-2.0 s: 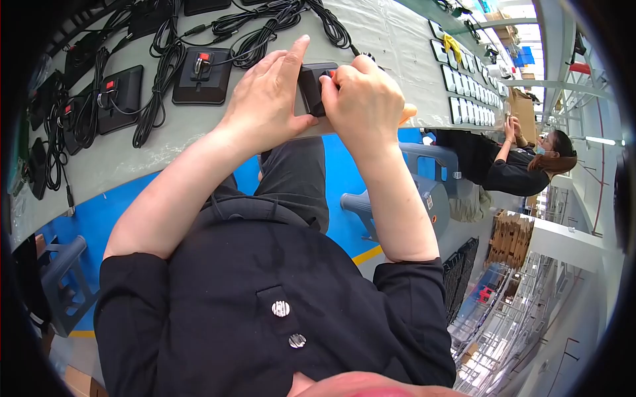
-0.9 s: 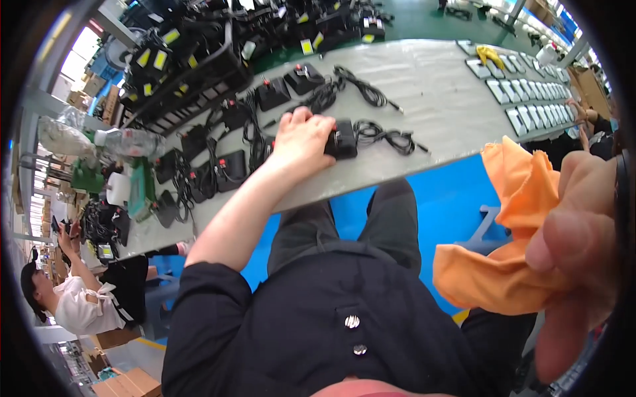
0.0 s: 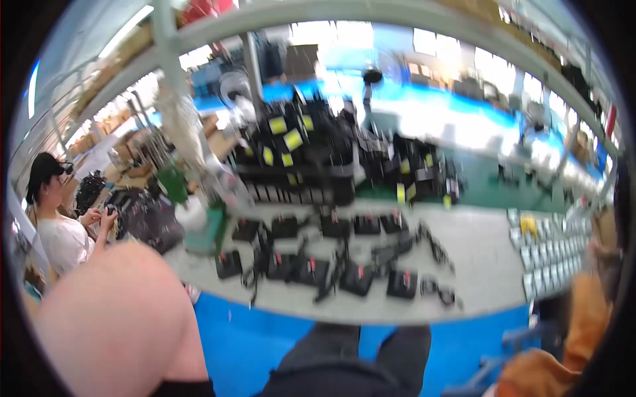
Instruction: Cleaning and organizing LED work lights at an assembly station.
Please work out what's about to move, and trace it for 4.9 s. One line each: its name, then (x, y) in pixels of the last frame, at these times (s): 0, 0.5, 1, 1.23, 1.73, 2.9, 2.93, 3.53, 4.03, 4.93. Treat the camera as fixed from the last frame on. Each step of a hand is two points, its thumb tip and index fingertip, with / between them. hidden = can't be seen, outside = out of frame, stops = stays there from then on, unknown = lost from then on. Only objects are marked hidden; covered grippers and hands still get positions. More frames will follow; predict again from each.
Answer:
orange cleaning cloth: (556, 352) hidden hidden hidden (536, 335) (496, 311) (497, 310) (532, 313) (491, 304) (512, 297)
black LED work light with cable: hidden hidden (352, 100) (352, 100) (343, 96) (468, 206) (472, 219) (494, 273) (483, 285) (477, 276)
right hand: outside/(537, 386) (523, 385)/(549, 375) unknown

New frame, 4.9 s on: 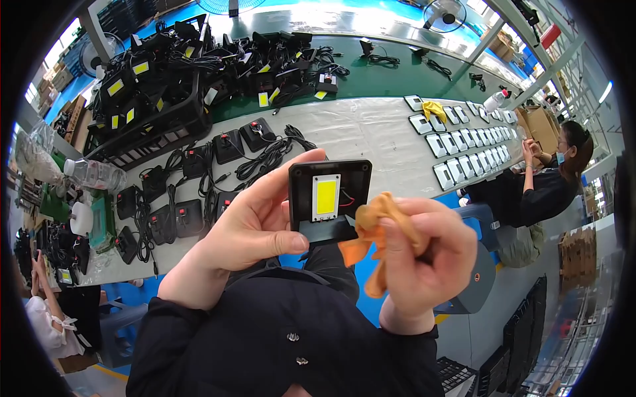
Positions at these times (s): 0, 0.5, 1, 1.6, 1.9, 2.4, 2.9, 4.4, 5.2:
orange cleaning cloth: (380, 233) (356, 225) (378, 263) (403, 263) (404, 267) (426, 265) (445, 250) (421, 236) (408, 175)
black LED work light with cable: (329, 200) (352, 192) (375, 199) (415, 209) (428, 220) (454, 238) (466, 235) (431, 202) (357, 167)
silver reflector cover: (420, 124) (420, 124) (420, 124) (420, 124) (420, 124) (420, 124) (418, 124) (357, 166) hidden
left hand: (311, 248)/(315, 152) (329, 236)/(334, 144) (361, 239)/(371, 151) (406, 227)/(414, 170) (412, 224)/(421, 177) (405, 157)/(404, 123) (414, 135)/(407, 105) (344, 184)/(361, 139) unknown
right hand: (374, 222)/(398, 214) (357, 215)/(363, 206) (386, 215)/(388, 181) (420, 214)/(404, 201) (428, 222)/(410, 204) (457, 236)/(446, 227) (473, 230)/(469, 222) (444, 201)/(438, 195) (368, 160)/(366, 158)

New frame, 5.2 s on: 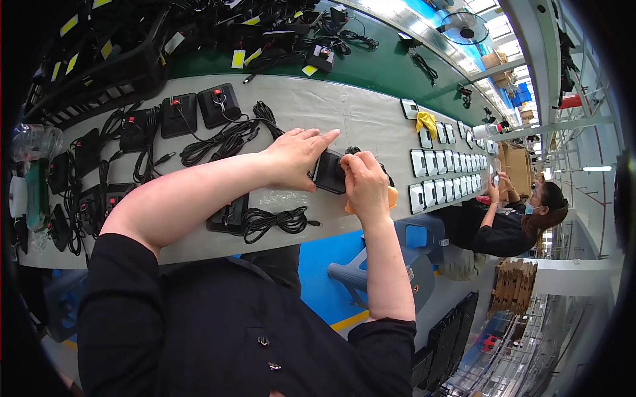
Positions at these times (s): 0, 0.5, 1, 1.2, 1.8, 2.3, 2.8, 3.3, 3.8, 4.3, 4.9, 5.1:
orange cleaning cloth: (388, 198) (365, 198) (362, 201) (351, 205) (313, 216) (364, 259) (353, 260) (322, 261) (274, 218) (181, 54) (147, 47) (214, 6)
black LED work light with cable: (331, 171) (334, 174) (341, 134) (306, 106) (268, 116) (260, 110) stops
black LED work light with cable: hidden hidden hidden hidden hidden hidden hidden hidden hidden (143, 29) (96, 31) (100, 58)
black LED work light with cable: hidden hidden hidden hidden hidden hidden hidden hidden (125, 14) (110, 31) (106, 31) (124, 11)
right hand: (346, 166)/(345, 163) (357, 173)/(361, 154) (364, 163)/(376, 147) (341, 162)/(349, 147) (286, 171)/(290, 155) (374, 231)/(378, 218) (370, 231)/(374, 217) (334, 229)/(335, 212) (263, 158)/(267, 127) outside (144, 17)/outside outside

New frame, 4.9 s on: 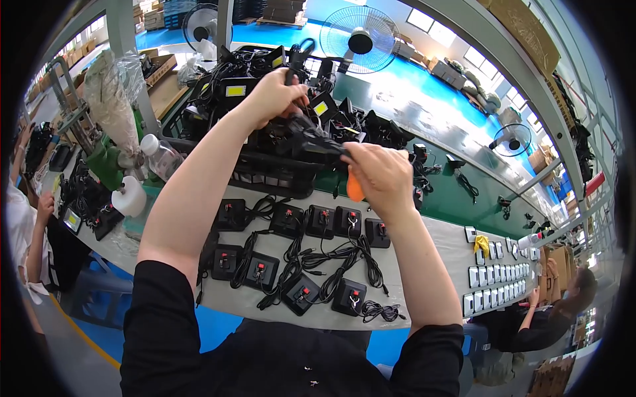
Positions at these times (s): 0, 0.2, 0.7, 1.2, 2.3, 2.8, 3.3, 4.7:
orange cleaning cloth: (355, 186) (391, 173) (480, 236) (497, 332) (450, 366) (451, 364) (459, 389) (432, 393)
black LED work light with cable: (308, 144) (325, 176) (376, 276) (415, 360) (447, 355) (446, 355) (446, 356) (435, 364)
black LED work light with cable: (281, 129) (291, 117) (291, 133) (323, 147) stops
left hand: (306, 86)/(299, 87) (272, 68)/(274, 73) (291, 82)/(273, 76) (434, 356)/(462, 316) (467, 336)/(464, 335) (469, 338)/(463, 329) (472, 328)/(469, 330) (455, 351)/(468, 318)
right hand: (350, 159)/(353, 146) (421, 129)/(419, 125) (517, 182)/(505, 174) (541, 287)/(529, 281) (445, 367)/(456, 370) (441, 373)/(447, 372) (472, 386)/(485, 382) (449, 373)/(441, 378)

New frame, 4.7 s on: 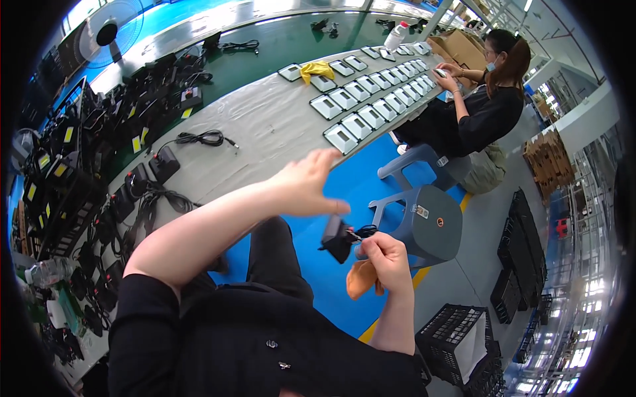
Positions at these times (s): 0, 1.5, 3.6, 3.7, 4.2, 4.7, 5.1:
orange cleaning cloth: (362, 279) (277, 186) (314, 220) (314, 222) (325, 224) (282, 219) (139, 229)
black LED work light with cable: (337, 238) (249, 171) (178, 194) stops
black LED work light with cable: hidden hidden hidden hidden (48, 121) hidden (61, 67)
left hand: (343, 210)/(333, 156) (263, 193)/(240, 150) (72, 172)/(67, 150) (73, 164)/(70, 148) unknown
right hand: (363, 241)/(361, 251) (263, 158)/(268, 158) (309, 185)/(307, 165) (309, 186)/(308, 167) (327, 185)/(326, 174) (291, 199)/(290, 186) (111, 222)/(115, 136)

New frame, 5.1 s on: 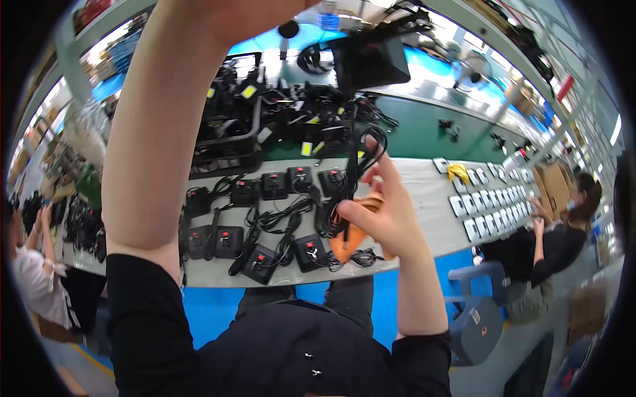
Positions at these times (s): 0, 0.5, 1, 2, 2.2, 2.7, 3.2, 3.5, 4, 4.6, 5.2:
orange cleaning cloth: (356, 228) (474, 275) (485, 293) (478, 280) (467, 278) (444, 254) (451, 282) (429, 263) (411, 282) (415, 281) (398, 284)
black LED work light with cable: (281, 29) (472, 145) (480, 216) (392, 313) (372, 319) (402, 288) (408, 270) (409, 279) (402, 267) (397, 263) (390, 273)
black LED work light with cable: (370, 62) (471, 214) (496, 236) (447, 262) (440, 269) (424, 222) (416, 218) stops
right hand: (339, 209)/(366, 150) (485, 225)/(486, 225) (503, 257)/(502, 258) (464, 293)/(472, 287) (458, 283)/(465, 280) (459, 211)/(455, 213) (457, 283)/(466, 266) (408, 284)/(413, 273) (407, 294)/(419, 282) (412, 285)/(419, 269) (397, 295)/(398, 272)

